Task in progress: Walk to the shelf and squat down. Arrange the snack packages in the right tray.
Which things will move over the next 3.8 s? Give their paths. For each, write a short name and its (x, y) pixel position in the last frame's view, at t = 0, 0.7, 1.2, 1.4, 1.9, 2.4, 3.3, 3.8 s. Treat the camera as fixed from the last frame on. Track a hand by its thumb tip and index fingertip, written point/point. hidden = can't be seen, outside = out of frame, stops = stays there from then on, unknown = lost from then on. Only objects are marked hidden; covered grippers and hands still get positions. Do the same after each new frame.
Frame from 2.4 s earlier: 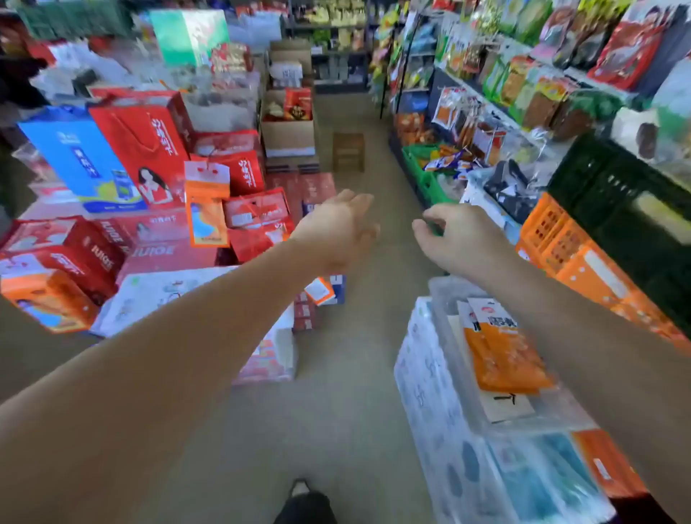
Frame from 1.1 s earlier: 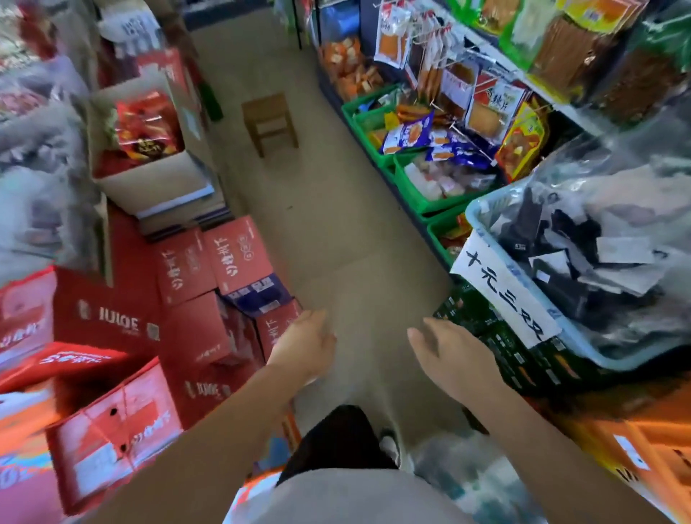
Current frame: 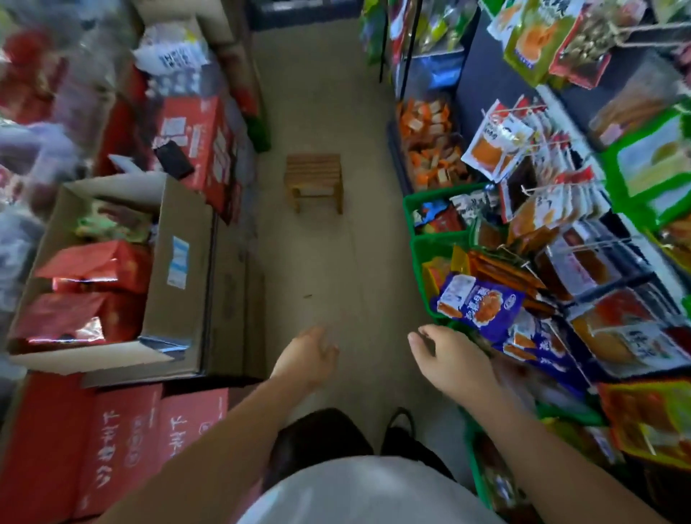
left hand: (333, 345)/(320, 325) (313, 125)/(306, 123) (361, 60)/(356, 72) (377, 40)/(372, 49) (414, 44)/(418, 49) (420, 79)/(425, 85) (406, 143)/(402, 150) (405, 150)/(403, 156)
right hand: (413, 335)/(422, 328) (367, 110)/(376, 117) (410, 46)/(415, 58) (420, 38)/(423, 53) (451, 45)/(449, 58) (436, 93)/(434, 102) (410, 150)/(406, 158) (409, 151)/(408, 164)

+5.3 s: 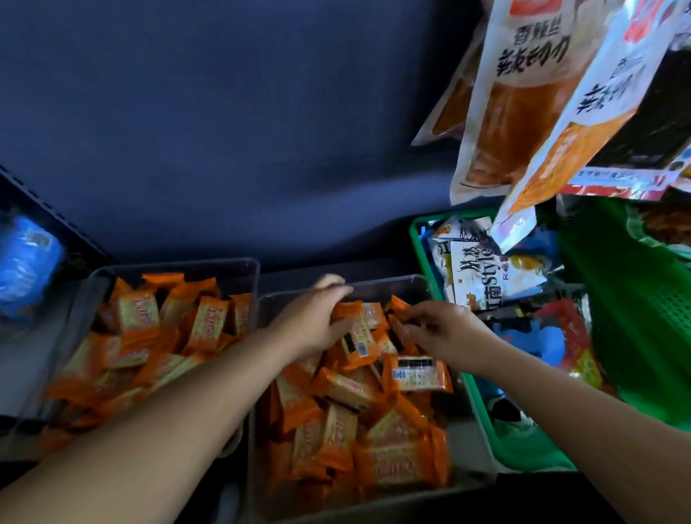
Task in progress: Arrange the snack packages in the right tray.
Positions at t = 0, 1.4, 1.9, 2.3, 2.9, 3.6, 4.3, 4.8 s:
orange cracker packet: (404, 322) (458, 310) (466, 316) (463, 322) (435, 324) (414, 322) (481, 323) (468, 305)
orange cracker packet: hidden hidden hidden hidden hidden hidden (410, 339) (408, 317)
left hand: (361, 320)/(355, 284) (425, 348)/(417, 305) (436, 357)/(419, 322) (409, 345)/(407, 336) (297, 356)/(307, 341) (400, 347)/(397, 329) (412, 341)/(404, 328) (392, 319)/(413, 298)
right hand: (402, 326)/(401, 320) (464, 290)/(460, 294) (471, 297)/(465, 296) (467, 312)/(461, 299) (435, 317)/(435, 303) (430, 324)/(417, 307) (479, 316)/(497, 306) (471, 291)/(482, 286)

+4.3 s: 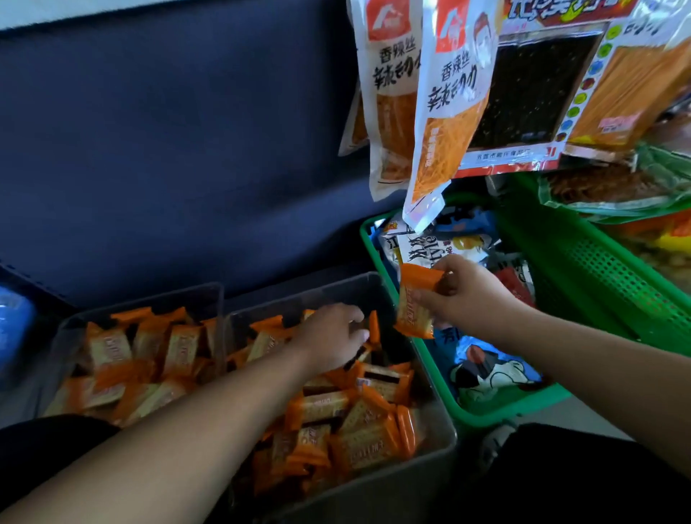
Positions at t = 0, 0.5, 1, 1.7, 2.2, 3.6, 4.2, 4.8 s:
orange cracker packet: (417, 300) (404, 279) (388, 272) (380, 253) (374, 272) (419, 294) (385, 296) (380, 278)
orange cracker packet: (367, 330) (360, 309) (333, 254) (363, 248) (362, 258) (423, 304) (392, 304) (392, 293)
orange cracker packet: hidden hidden hidden hidden hidden (368, 342) (337, 319) (349, 262)
left hand: (368, 330)/(362, 320) (346, 314)/(362, 291) (321, 258)/(331, 229) (380, 279)/(366, 244) (354, 289)/(343, 264) (373, 358)/(378, 321) (333, 322)/(332, 297) (344, 276)/(338, 266)
right hand: (414, 294)/(428, 283) (402, 274)/(414, 268) (396, 267)/(406, 266) (392, 250)/(390, 253) (404, 255)/(406, 259) (426, 283)/(427, 275) (395, 277)/(396, 272) (397, 264)/(401, 263)

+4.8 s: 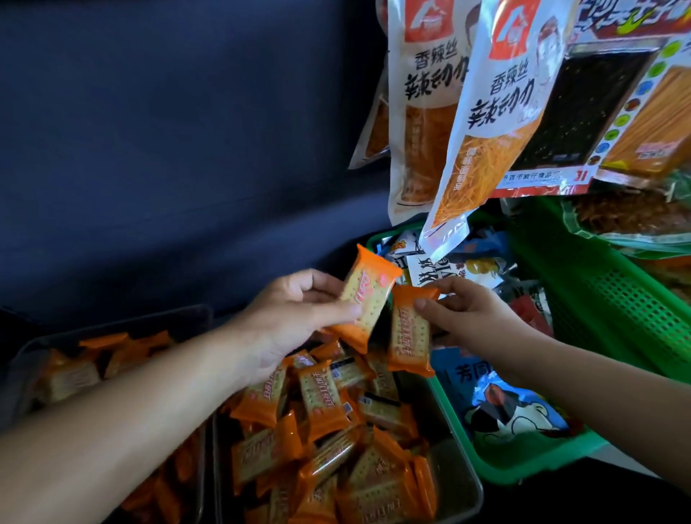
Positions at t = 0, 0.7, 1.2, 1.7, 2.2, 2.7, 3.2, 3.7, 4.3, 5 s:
orange cracker packet: (411, 330) (417, 334) (445, 336) (436, 317) (367, 325) (367, 339) stops
orange cracker packet: (411, 332) (416, 336) (443, 342) (434, 321) (366, 330) (368, 345) (368, 343) stops
orange cracker packet: (365, 297) (412, 336) (439, 350) (430, 327) (366, 335) (371, 354) stops
orange cracker packet: hidden hidden (381, 372) (367, 363) (312, 350) (318, 349) (375, 336) (398, 333) (392, 338) (389, 339)
left hand: (359, 314)/(351, 300) (412, 338)/(419, 309) (385, 375)/(383, 346) (361, 370)/(359, 357) (306, 367)/(301, 354) (322, 363)/(313, 349) (366, 340)/(363, 317) (335, 385)/(334, 331) (343, 384)/(345, 352) (296, 352)/(297, 342)
right hand: (418, 299)/(420, 296) (405, 327)/(415, 298) (435, 356)/(443, 316) (426, 327)/(438, 292) (363, 340)/(367, 299) (378, 343)/(380, 312) (382, 335)/(380, 320) (398, 336)/(407, 323) (395, 343)/(388, 311) (390, 337)/(389, 310)

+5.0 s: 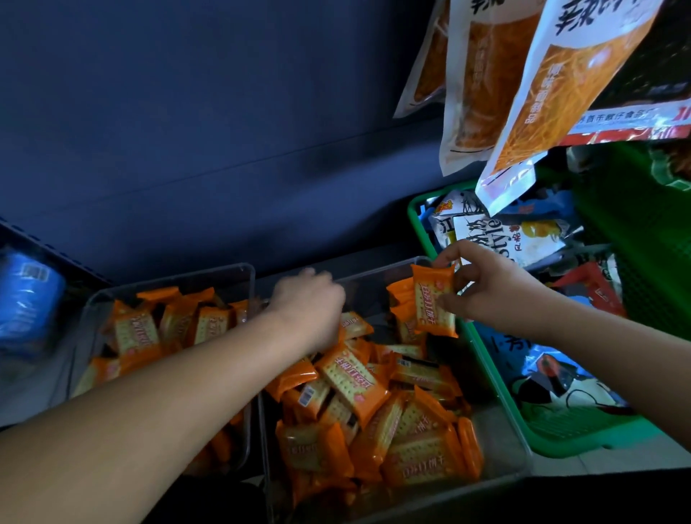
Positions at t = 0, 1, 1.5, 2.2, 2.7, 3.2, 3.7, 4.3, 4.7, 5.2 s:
orange cracker packet: (434, 300) (430, 313) (420, 329) (447, 305) (450, 309) (425, 334) (417, 328) (444, 311) (424, 333) (427, 336)
orange cracker packet: hidden hidden hidden hidden (421, 365) (384, 342) (372, 331) (375, 317) (383, 323) (404, 337)
left hand: (336, 311)/(336, 302) (373, 375)/(368, 342) (344, 342)/(342, 317) (424, 381)/(400, 352) (432, 402)/(421, 347) (378, 360)/(374, 329) (372, 339)/(365, 315) (371, 317)/(370, 298) (375, 320)/(378, 305) (396, 329)/(399, 318)
right hand: (435, 298)/(436, 269) (437, 305)/(429, 284) (428, 327)/(420, 310) (467, 304)/(467, 294) (467, 307)/(470, 296) (429, 335)/(424, 312) (424, 319)/(419, 290) (445, 300)/(447, 285) (428, 338)/(425, 316) (436, 336)/(428, 307)

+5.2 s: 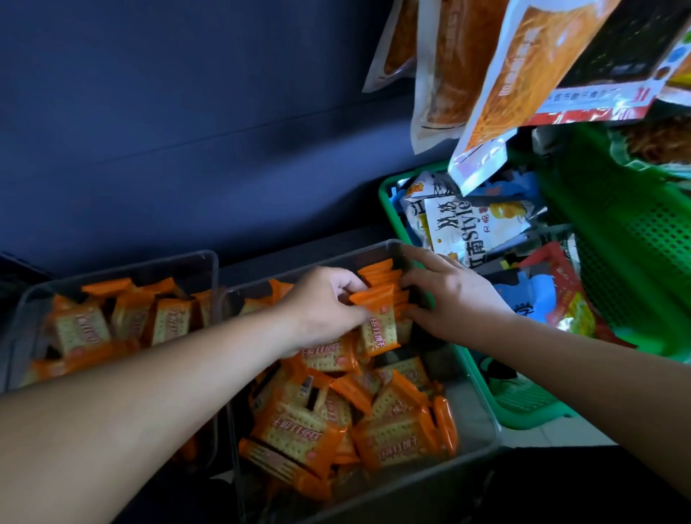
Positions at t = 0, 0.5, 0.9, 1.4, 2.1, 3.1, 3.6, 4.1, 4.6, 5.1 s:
orange cracker packet: (377, 321) (406, 340) stops
orange cracker packet: hidden (414, 374) (414, 374) (428, 391) (445, 355) (408, 355) (409, 342) stops
orange cracker packet: (394, 400) (394, 400) (394, 400) (394, 400) (398, 406) (378, 399) (405, 359) (405, 359) (405, 359) hidden
orange cracker packet: hidden hidden hidden hidden hidden hidden (314, 319) (404, 379) (413, 376) (425, 372)
orange cracker packet: (396, 441) (396, 441) (396, 441) (396, 441) (396, 441) (396, 441) (397, 430) (413, 442) (420, 437) (419, 439)
left hand: (368, 313)/(371, 303) (405, 334)/(400, 318) (432, 390)/(407, 364) (423, 400)/(409, 370) (415, 439)/(412, 386) (387, 400)/(385, 388) (316, 304)/(311, 293) (385, 362)/(392, 349) (405, 360)/(409, 349) (454, 424)/(432, 400)
right hand: (409, 319)/(400, 290) (454, 322)/(453, 313) (453, 336)/(454, 332) (441, 408)/(423, 382) (462, 347)/(468, 346) (423, 353)/(401, 330) (401, 472)/(383, 411) (433, 456)/(412, 442) (473, 389)/(470, 385) (495, 405)/(499, 407)

